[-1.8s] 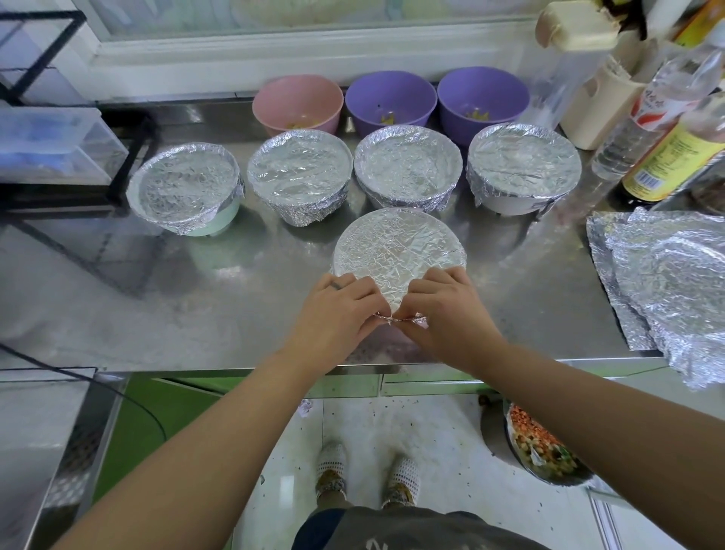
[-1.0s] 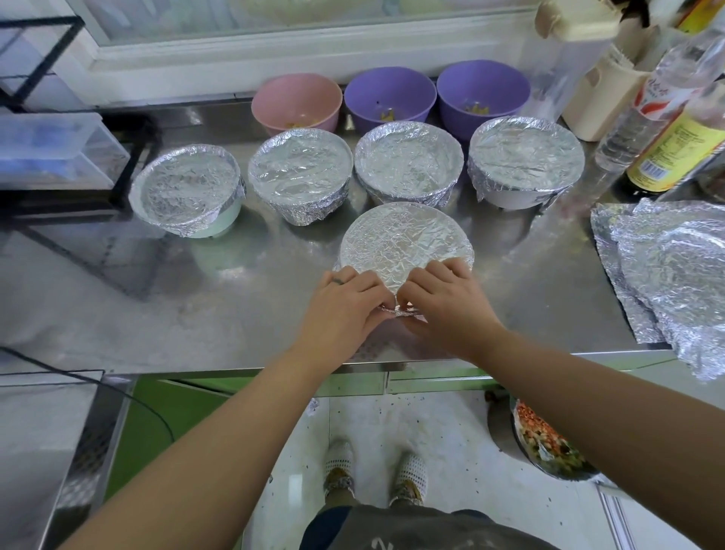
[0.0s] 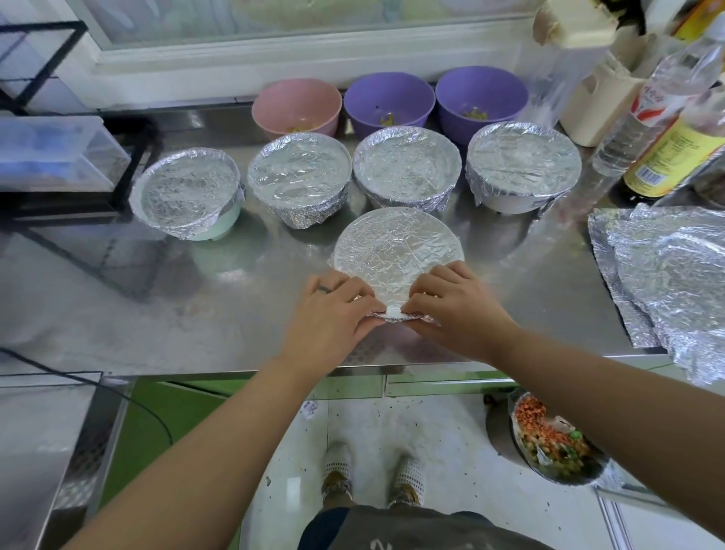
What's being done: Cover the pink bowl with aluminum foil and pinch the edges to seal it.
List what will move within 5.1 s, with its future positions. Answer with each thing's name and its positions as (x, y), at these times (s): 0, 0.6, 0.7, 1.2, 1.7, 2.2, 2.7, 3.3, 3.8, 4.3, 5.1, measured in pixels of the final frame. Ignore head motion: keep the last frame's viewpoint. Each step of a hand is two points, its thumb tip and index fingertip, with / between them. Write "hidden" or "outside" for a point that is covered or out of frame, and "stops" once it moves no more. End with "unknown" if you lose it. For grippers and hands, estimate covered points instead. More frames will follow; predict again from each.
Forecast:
left hand: (385, 316)/(378, 311) (389, 317)/(381, 313) (386, 317)/(382, 312) (390, 315)/(380, 312) (363, 298)/(355, 263) (342, 313)/(347, 267) (405, 315)/(397, 320) (406, 319)/(398, 321) (404, 308)/(397, 317) (396, 312)/(390, 309) (401, 315)/(385, 312)
right hand: (404, 315)/(412, 312) (402, 313)/(410, 319) (403, 312)/(408, 319) (397, 313)/(406, 319) (399, 316)/(409, 321) (399, 327)/(402, 316) (427, 318)/(432, 318) (421, 317)/(430, 320) (418, 310)/(433, 315) (417, 305)/(431, 314) (412, 297)/(427, 310)

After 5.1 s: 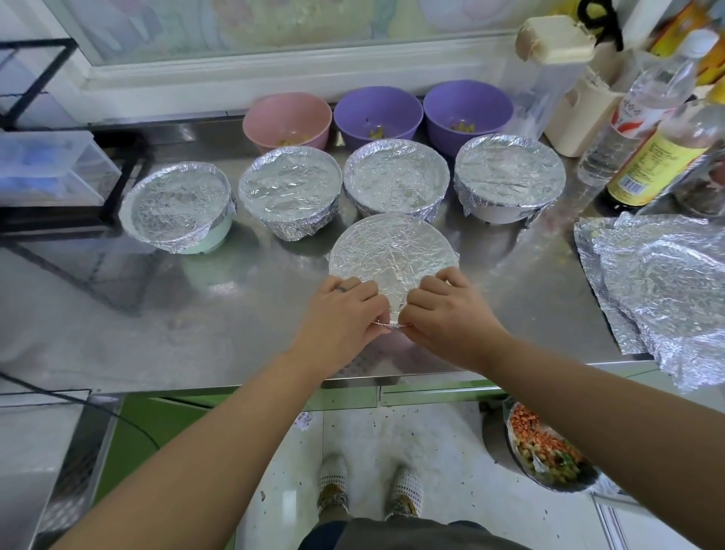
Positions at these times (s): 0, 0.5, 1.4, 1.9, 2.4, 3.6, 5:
foil-covered pink bowl: (393, 269) (391, 272) (388, 270) (390, 270) (383, 270) (384, 269) (379, 274)
left hand: (392, 326)/(377, 323) (362, 323)/(358, 311) (386, 321)/(375, 324) (385, 323)/(375, 323) (381, 325)/(370, 319) (377, 321)/(370, 320) (366, 328)/(357, 325)
right hand: (404, 308)/(418, 321) (397, 338)/(399, 323) (401, 316)/(409, 323) (396, 310)/(407, 322) (406, 331)/(394, 320) (394, 314)/(405, 320) (398, 327)/(392, 326)

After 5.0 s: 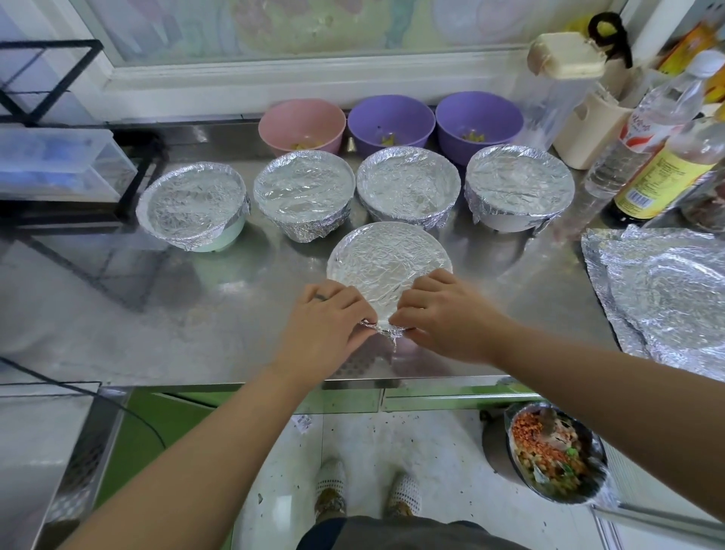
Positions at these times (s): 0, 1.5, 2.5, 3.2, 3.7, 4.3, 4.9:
left hand: (376, 329)/(367, 327) (388, 341)/(374, 325) (388, 327)/(374, 325) (385, 347)/(379, 327) (382, 333)/(375, 330) (386, 341)/(377, 336) (389, 341)/(380, 335)
right hand: (407, 330)/(401, 329) (394, 324)/(404, 330) (390, 322)/(402, 330) (431, 343)/(418, 325) (417, 330)/(418, 333) (411, 325)/(419, 336) (405, 327)/(412, 335)

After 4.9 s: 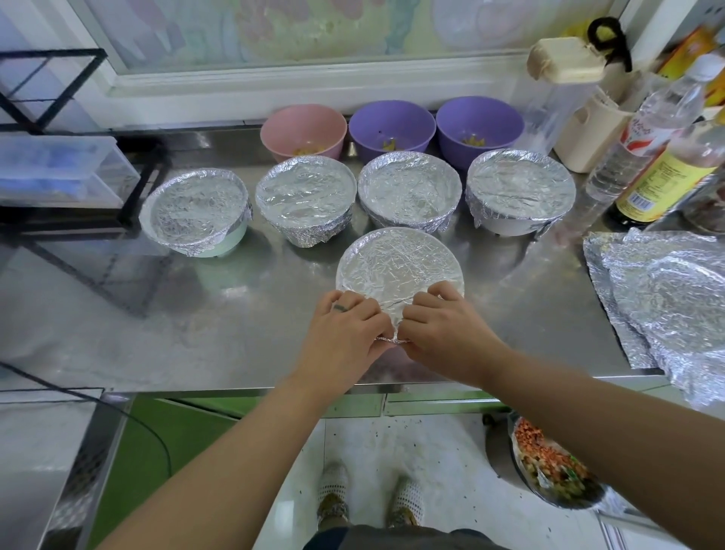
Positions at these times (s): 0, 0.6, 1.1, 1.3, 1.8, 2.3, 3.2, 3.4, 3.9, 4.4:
foil-covered pink bowl: (400, 284) (391, 287) (391, 285) (391, 285) (391, 286) (389, 287) (389, 285) (389, 284) (386, 285) (381, 284)
left hand: (391, 345)/(382, 340) (380, 339)/(373, 334) (380, 334)/(372, 335) (381, 335)/(371, 334) (376, 336)/(366, 337) (365, 349)/(363, 331) (379, 335)/(373, 338) (377, 338)/(372, 337) (375, 334)/(369, 336) (373, 338)/(367, 333)
right hand: (408, 331)/(415, 340) (408, 340)/(407, 340) (397, 328)/(411, 339) (393, 334)/(401, 340) (380, 329)/(396, 338) (399, 352)/(395, 341) (391, 325)/(401, 333) (392, 326)/(402, 332) (381, 328)/(397, 330) (402, 333)/(393, 330)

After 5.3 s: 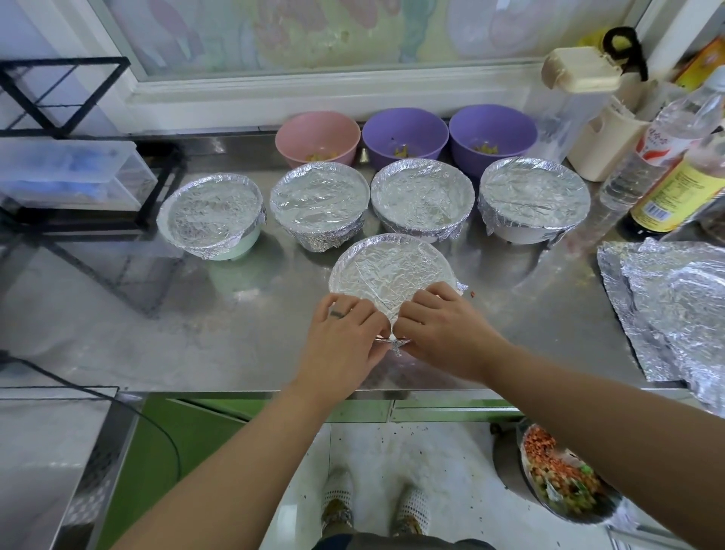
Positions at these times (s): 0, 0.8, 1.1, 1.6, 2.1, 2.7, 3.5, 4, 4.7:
left hand: (388, 346)/(379, 338) (405, 362)/(376, 338) (393, 354)/(376, 338) (391, 344)/(378, 335) (386, 336)/(378, 339) (383, 335)/(377, 334) (381, 335)/(376, 322) (388, 332)/(380, 334) (414, 343)/(404, 333)
right hand: (402, 334)/(407, 333) (400, 334)/(413, 339) (403, 335)/(414, 339) (401, 334)/(413, 341) (402, 333)/(415, 340) (390, 335)/(405, 338) (386, 331)/(404, 335) (400, 335)/(408, 339) (477, 297)/(453, 280)

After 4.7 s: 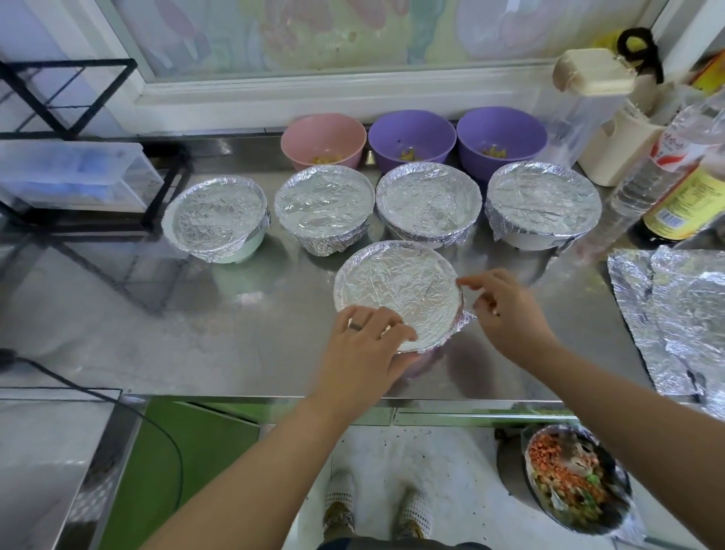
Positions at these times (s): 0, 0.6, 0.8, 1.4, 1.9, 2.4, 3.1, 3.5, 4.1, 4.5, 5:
foil-covered pink bowl: (399, 297) (395, 293) (392, 292) (328, 304) (310, 300) (307, 296) (305, 291) (304, 290) (302, 290) stops
left hand: (418, 352)/(407, 341) (391, 347)/(387, 342) (379, 341)/(374, 341) (328, 361)/(321, 361) (311, 352)/(304, 353) (308, 348)/(305, 351) (305, 342)/(299, 346) (306, 345)/(299, 346) (303, 344)/(299, 345) (296, 345)/(296, 346) (289, 351)/(286, 345)
right hand: (483, 305)/(458, 287) (427, 345)/(428, 341) (419, 337)/(423, 340) (350, 358)/(355, 358) (323, 347)/(326, 348) (314, 347)/(328, 345) (319, 340)/(330, 340) (315, 343)/(328, 344) (310, 344)/(321, 345) stops

